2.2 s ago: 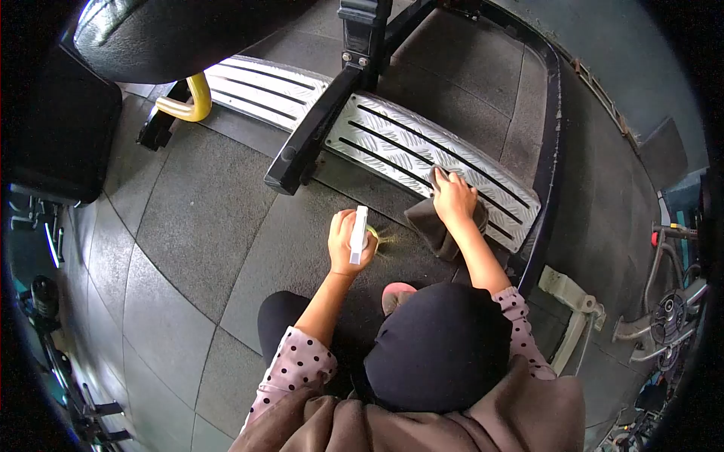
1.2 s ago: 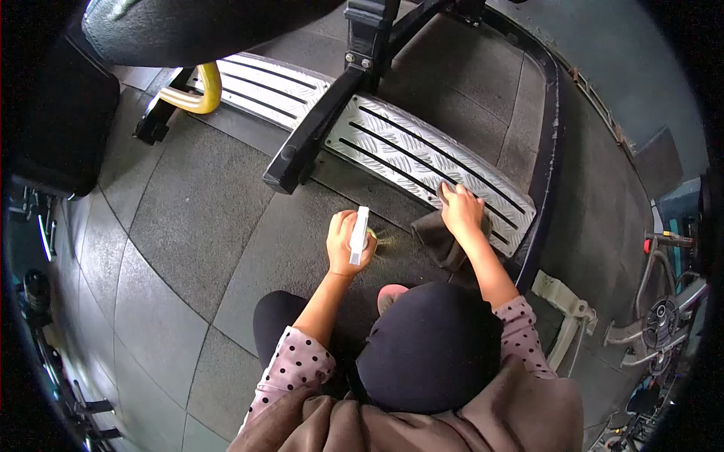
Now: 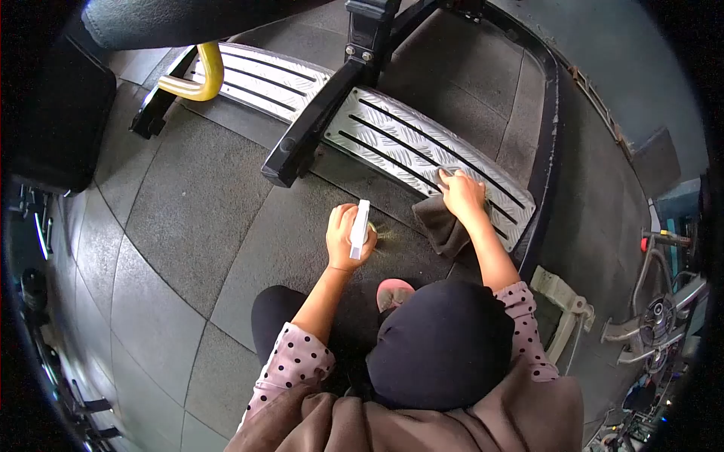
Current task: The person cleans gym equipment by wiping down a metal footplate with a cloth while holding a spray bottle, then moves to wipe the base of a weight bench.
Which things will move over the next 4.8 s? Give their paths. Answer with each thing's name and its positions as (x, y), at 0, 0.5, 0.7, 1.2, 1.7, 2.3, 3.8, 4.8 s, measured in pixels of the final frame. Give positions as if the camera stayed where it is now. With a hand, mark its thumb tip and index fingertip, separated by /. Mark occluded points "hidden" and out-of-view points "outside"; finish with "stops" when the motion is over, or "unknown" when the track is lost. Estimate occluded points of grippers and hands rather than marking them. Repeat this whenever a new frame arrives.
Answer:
spray bottle with white trigger and yellow liquid: (362, 231) (361, 232) (362, 229) (363, 230) (363, 230) (362, 228) (362, 231) (390, 239)
brown-grey cloth: (446, 218) (445, 229) (443, 222) (442, 222) (435, 207) (407, 206) (385, 188) (496, 266)
left hand: (369, 230)/(361, 209) (367, 229)/(359, 209) (368, 228)/(360, 209) (368, 228)/(361, 210) (369, 227)/(361, 209) (368, 228)/(359, 209) (369, 228)/(361, 208) (399, 237)/(398, 217)
right hand: (445, 191)/(441, 175) (447, 202)/(445, 187) (445, 189)/(442, 174) (444, 193)/(443, 174) (417, 180)/(409, 162) (399, 179)/(398, 158) (380, 154)/(377, 138) (545, 242)/(539, 231)

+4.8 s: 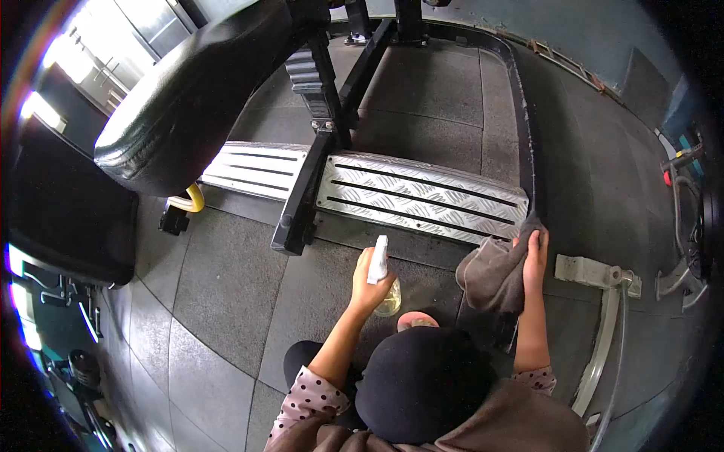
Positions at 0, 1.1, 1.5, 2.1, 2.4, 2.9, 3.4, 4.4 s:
spray bottle with white trigger and yellow liquid: (382, 277) (371, 261) stops
brown-grey cloth: (496, 272) (448, 196) (446, 197) (455, 200) (447, 201) (453, 204) stops
left hand: (390, 273)/(384, 257) (376, 257)/(369, 245) (377, 255)/(367, 241) stops
right hand: (536, 231)/(529, 223) (399, 194)/(396, 191) (394, 194)/(394, 192) (407, 188)/(408, 186) (398, 192)/(399, 192) (409, 192)/(407, 187) (407, 194)/(408, 193) (412, 201)/(410, 195)

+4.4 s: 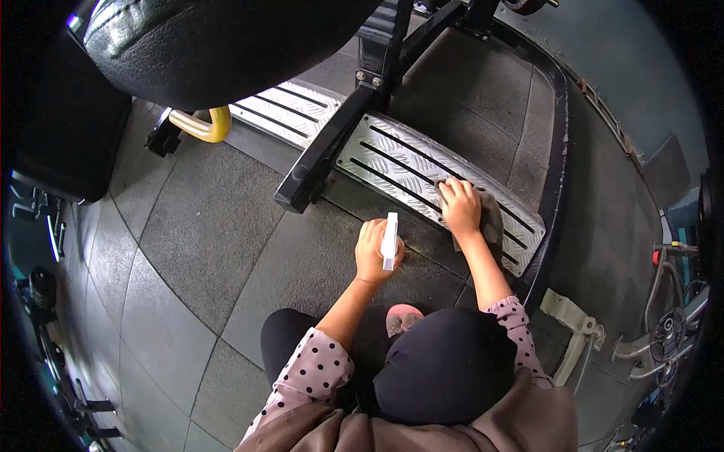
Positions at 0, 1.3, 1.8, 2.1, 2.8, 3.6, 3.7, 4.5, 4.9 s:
brown-grey cloth: (484, 216) (484, 204) (492, 201) (490, 196) stops

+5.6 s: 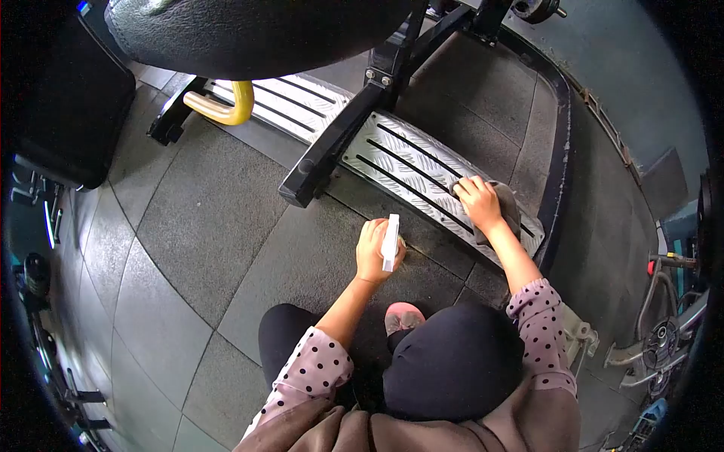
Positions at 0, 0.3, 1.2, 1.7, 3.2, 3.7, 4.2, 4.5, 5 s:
brown-grey cloth: (501, 209) (493, 204) (499, 217) (506, 225) (437, 155) (522, 256) (521, 256) (513, 262) (522, 244)
right hand: (460, 195)/(456, 187) (449, 193)/(445, 186) (458, 205)/(457, 187) (467, 204)/(461, 185) (392, 126)/(394, 120) (533, 211)/(535, 213) (525, 219)/(536, 211) (519, 240)/(532, 225) (534, 206)/(540, 200)

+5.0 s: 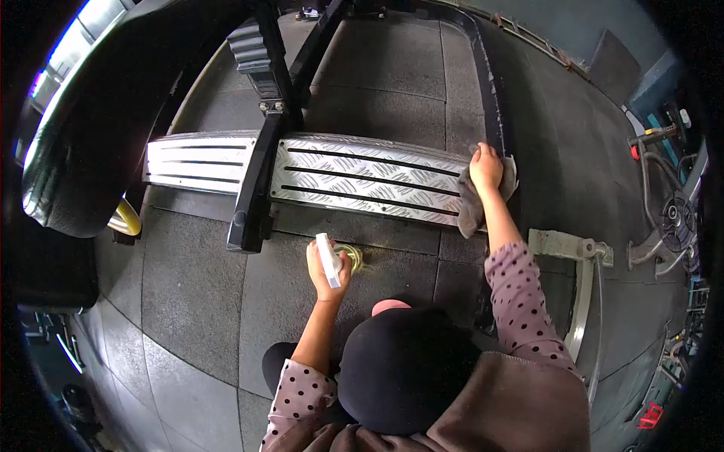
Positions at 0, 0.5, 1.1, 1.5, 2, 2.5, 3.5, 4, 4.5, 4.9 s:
spray bottle with white trigger and yellow liquid: (338, 260) (346, 255) (399, 279) (357, 275) (331, 284) stops
brown-grey cloth: (480, 194) (466, 249) (495, 271) (434, 209) (466, 234) (325, 194) (430, 222) (339, 203) (469, 260) (419, 220)
left hand: (343, 254)/(331, 245) (352, 252)/(341, 234) (398, 289)/(398, 272) (361, 274)/(356, 255) (335, 279)/(326, 267) stops
right hand: (476, 152)/(480, 143) (471, 227)/(469, 211) (516, 222)/(521, 211) (394, 217)/(385, 208) (446, 223)/(445, 215) (276, 197)/(281, 193) (386, 212)/(389, 206) (294, 200)/(296, 194) (472, 225)/(473, 221) (377, 209)/(379, 205)

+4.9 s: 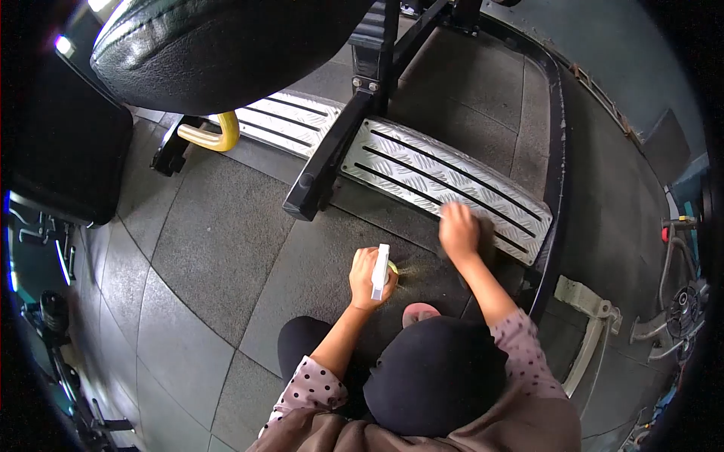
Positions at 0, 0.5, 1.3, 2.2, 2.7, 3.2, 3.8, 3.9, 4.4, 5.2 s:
spray bottle with white trigger and yellow liquid: (384, 271) (383, 273) (358, 270) (344, 262) stops
brown-grey cloth: (478, 235) (410, 204) (435, 211) (496, 242) (388, 184) (473, 247) (493, 285) (490, 287) (514, 256) (498, 274)
left hand: (389, 269)/(384, 253) (388, 269)/(383, 252) (365, 269)/(356, 251) (348, 258)/(335, 242) (349, 256)/(337, 242) (347, 259)/(337, 246) (346, 257)/(335, 243) stops
right hand: (444, 214)/(446, 210) (372, 186)/(374, 182) (406, 196)/(396, 184) (469, 249)/(463, 237) (343, 190)/(346, 186) (445, 239)/(443, 228) (519, 256)/(528, 242) (518, 255)/(527, 240) (539, 220)/(545, 207) (517, 243)/(525, 224)

